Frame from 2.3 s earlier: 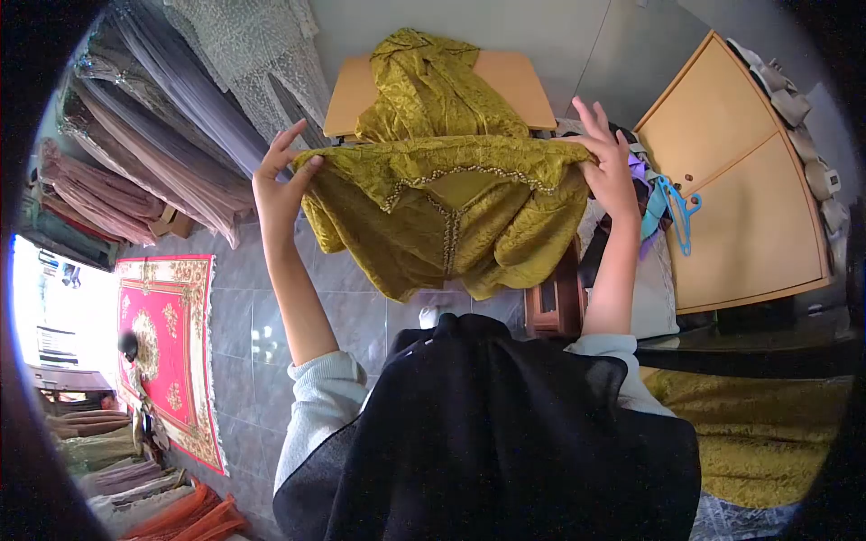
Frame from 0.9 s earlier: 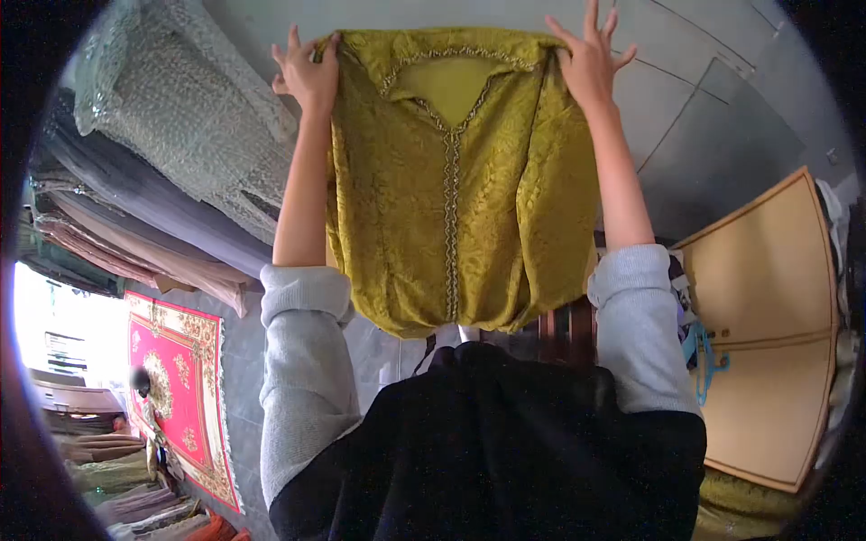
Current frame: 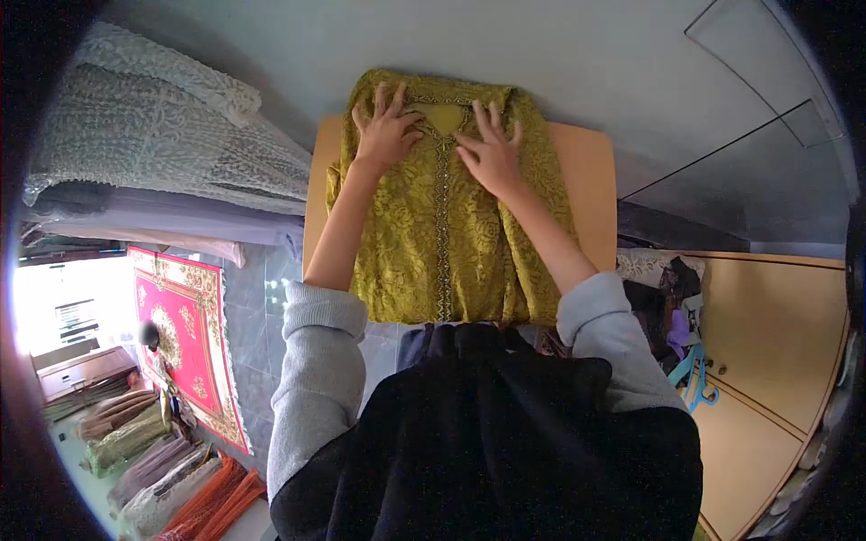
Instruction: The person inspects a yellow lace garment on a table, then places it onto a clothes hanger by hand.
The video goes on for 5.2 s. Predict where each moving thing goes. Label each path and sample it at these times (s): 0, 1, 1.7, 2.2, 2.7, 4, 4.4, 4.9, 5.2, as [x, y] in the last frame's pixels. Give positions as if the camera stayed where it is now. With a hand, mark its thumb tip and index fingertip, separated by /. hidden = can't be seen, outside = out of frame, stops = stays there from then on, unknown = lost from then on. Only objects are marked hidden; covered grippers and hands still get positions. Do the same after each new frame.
left hand: [416, 132]/[418, 115] [444, 118]/[445, 110] [446, 137]/[454, 120] [450, 135]/[449, 136] [442, 134]/[444, 126] [442, 189]/[434, 183] [444, 191]/[435, 187] [441, 189]/[428, 167] [445, 192]/[431, 182]
right hand: [459, 145]/[455, 134] [449, 152]/[458, 143] [446, 158]/[456, 141] [447, 149]/[453, 138] [446, 152]/[454, 155] [444, 216]/[449, 221] [449, 243]/[456, 250] [447, 278]/[456, 282] [455, 296]/[460, 298]

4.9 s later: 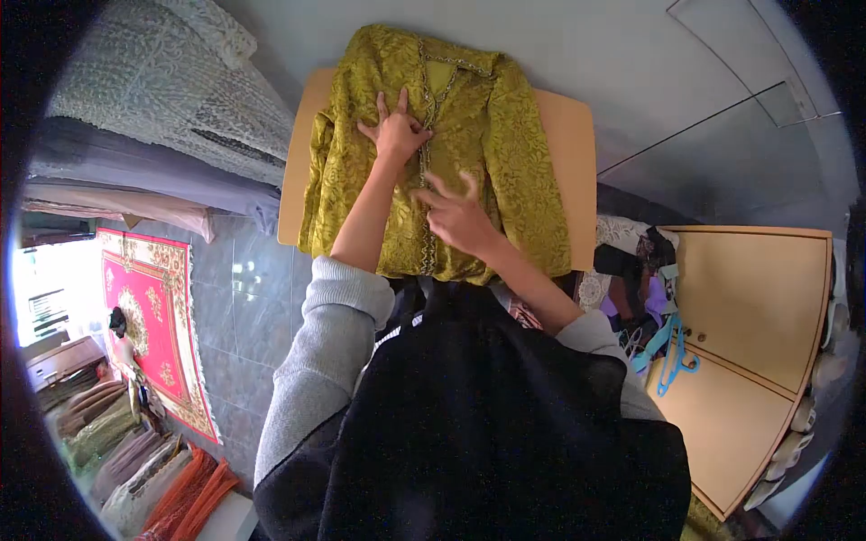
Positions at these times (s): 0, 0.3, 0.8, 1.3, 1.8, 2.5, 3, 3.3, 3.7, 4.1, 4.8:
yellow lace garment: [428, 165] [431, 167] [435, 171] [433, 175] [447, 161] [439, 179] stops
left hand: [428, 138]/[416, 117] [432, 140]/[419, 131] [337, 195]/[315, 190] [328, 203]/[317, 205] [344, 121]/[322, 109] [429, 149]/[435, 129] [429, 159]/[439, 135] [435, 159]/[437, 139] [442, 149]/[443, 120] [454, 148]/[446, 113] [450, 156]/[443, 145]
right hand: [433, 219]/[443, 223] [441, 239]/[446, 241] [503, 221]/[515, 209] [507, 219]/[514, 220] [531, 134]/[539, 141] [443, 167]/[445, 153] [439, 165]/[447, 161] [443, 166]/[446, 160] [452, 160]/[452, 153] [455, 154]/[459, 155] [449, 218]/[452, 217]

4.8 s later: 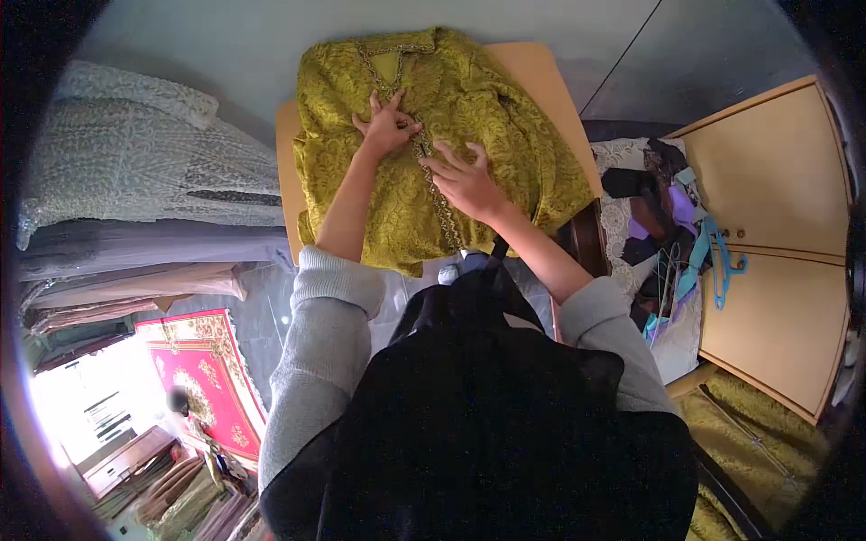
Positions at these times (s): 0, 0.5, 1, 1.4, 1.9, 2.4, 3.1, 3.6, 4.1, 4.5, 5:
yellow lace garment: [424, 151] [427, 158] [428, 160] [428, 162] [420, 162] [411, 151] [412, 140] stops
left hand: [423, 130]/[414, 124] [416, 130]/[411, 124] [415, 131]/[412, 127] [417, 132]/[413, 125] [365, 183]/[331, 164] [331, 246]/[327, 245] [392, 142]/[363, 121] [357, 107]/[344, 106] [322, 123]/[297, 103] [335, 80]/[321, 74] [307, 51]/[301, 61]
right hand: [439, 185]/[441, 183] [447, 220]/[449, 220] [458, 248]/[457, 247] [460, 266]/[461, 265] [475, 229]/[483, 211] [504, 209]/[517, 211] [434, 137]/[442, 115] [444, 92]/[445, 89] [468, 84]/[476, 72] [443, 75]/[455, 78] [440, 35]/[448, 41]

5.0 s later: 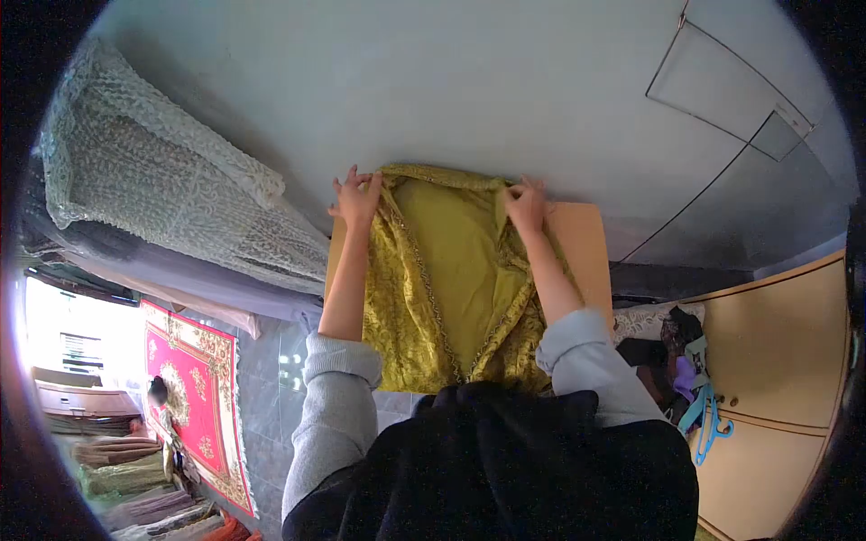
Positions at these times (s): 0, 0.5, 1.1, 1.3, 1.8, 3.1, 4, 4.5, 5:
yellow lace garment: [455, 277] [458, 282] [476, 283] stops
silver wire hanger: hidden hidden hidden hidden [644, 481] [665, 500] [673, 522] [693, 428] [696, 412]
left hand: [381, 175]/[372, 180] [409, 203]/[373, 182] [377, 286]/[353, 271] [432, 333]/[415, 302] [559, 456]/[572, 446] [652, 476]/[654, 477] [639, 492]/[646, 495] [662, 402]/[672, 404] [670, 396]/[681, 395]
right hand: [506, 190]/[512, 196] [509, 217]/[529, 202] [514, 293]/[538, 276] [475, 344]/[504, 319] [579, 455]/[601, 456] [638, 516]/[643, 512] outside/[655, 537] [684, 445]/[702, 435] [672, 447]/[678, 445]

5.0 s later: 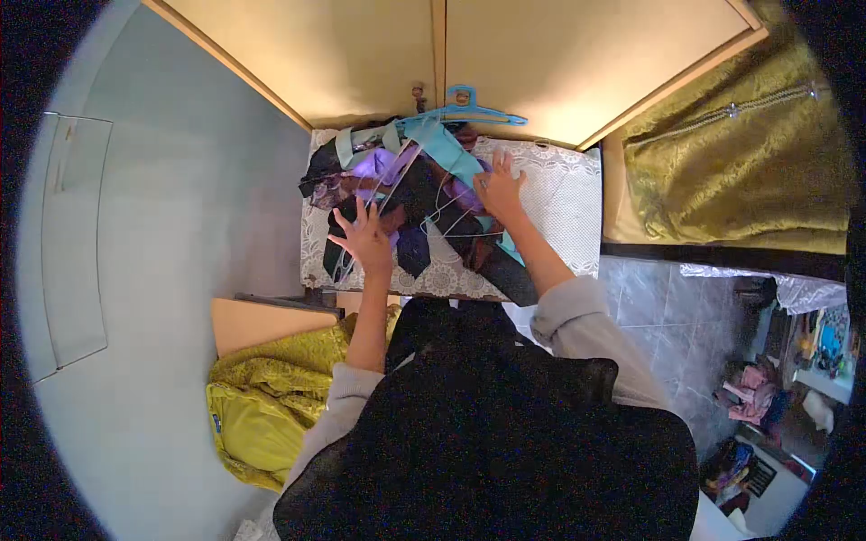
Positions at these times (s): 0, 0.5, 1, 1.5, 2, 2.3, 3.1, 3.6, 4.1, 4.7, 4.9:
yellow lace garment: [275, 399] [275, 399] [275, 399] [275, 399] [275, 399] [275, 399] [294, 420] [284, 442] [274, 451] [273, 453] [272, 458]
silver wire hanger: [390, 192] [416, 184] [431, 192] [458, 262] [350, 428] [314, 488] [253, 510] [232, 487] [213, 448] [212, 451] [223, 459]
left hand: [376, 222]/[377, 203] [408, 220]/[401, 211] [419, 219]/[412, 208] [419, 240]/[406, 215] [324, 410]/[322, 408] [305, 480]/[308, 479] [266, 510]/[267, 507] [243, 488]/[247, 486] [223, 448]/[228, 447] [232, 452]/[232, 452] [234, 465]/[231, 467]
right hand: [473, 184]/[476, 170] [447, 200]/[454, 199] [565, 238]/[565, 231] [551, 309]/[543, 301] [416, 345]/[406, 337] [344, 407]/[345, 398] [238, 399]/[234, 383] [213, 409]/[219, 395] [239, 446]/[241, 439] [225, 447]/[213, 431] [228, 448]/[225, 439]

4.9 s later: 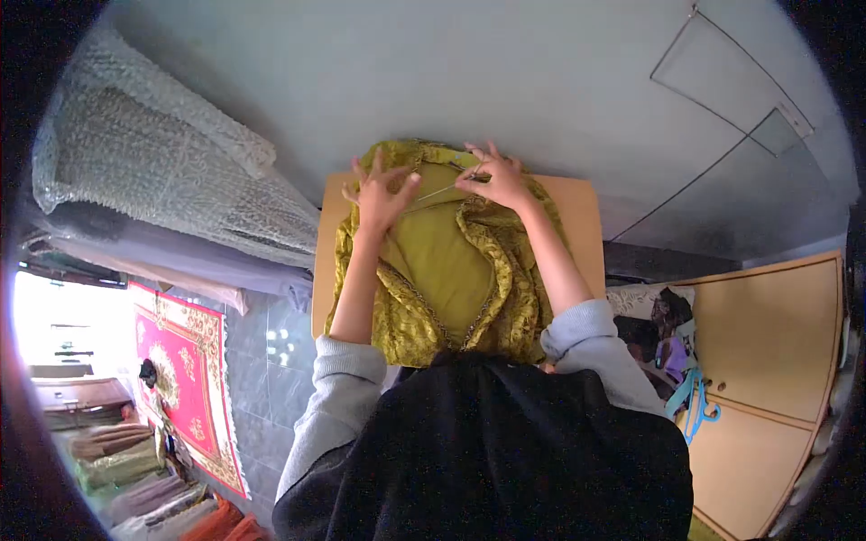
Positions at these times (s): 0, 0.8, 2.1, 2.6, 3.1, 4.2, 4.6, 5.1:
yellow lace garment: [442, 257] [436, 250] [450, 277] [438, 301] [407, 390] [405, 523] [407, 524] [414, 503]
silver wire hanger: [457, 187] [495, 142] [466, 150] [475, 153] [467, 237] [430, 492] [413, 482] [428, 490]
left hand: [424, 187]/[406, 173] [367, 180]/[367, 183] [353, 189]/[353, 187] [304, 222]/[295, 209] [286, 306]/[284, 286] [319, 466]/[315, 456] [286, 460]/[284, 450] [296, 448]/[293, 445]
right hand: [456, 189]/[461, 180] [477, 144]/[481, 145] [515, 174]/[514, 165] [538, 172]/[526, 148] [544, 272]/[531, 253] [493, 501]/[503, 493] [511, 488]/[543, 472] [520, 508]/[521, 506]

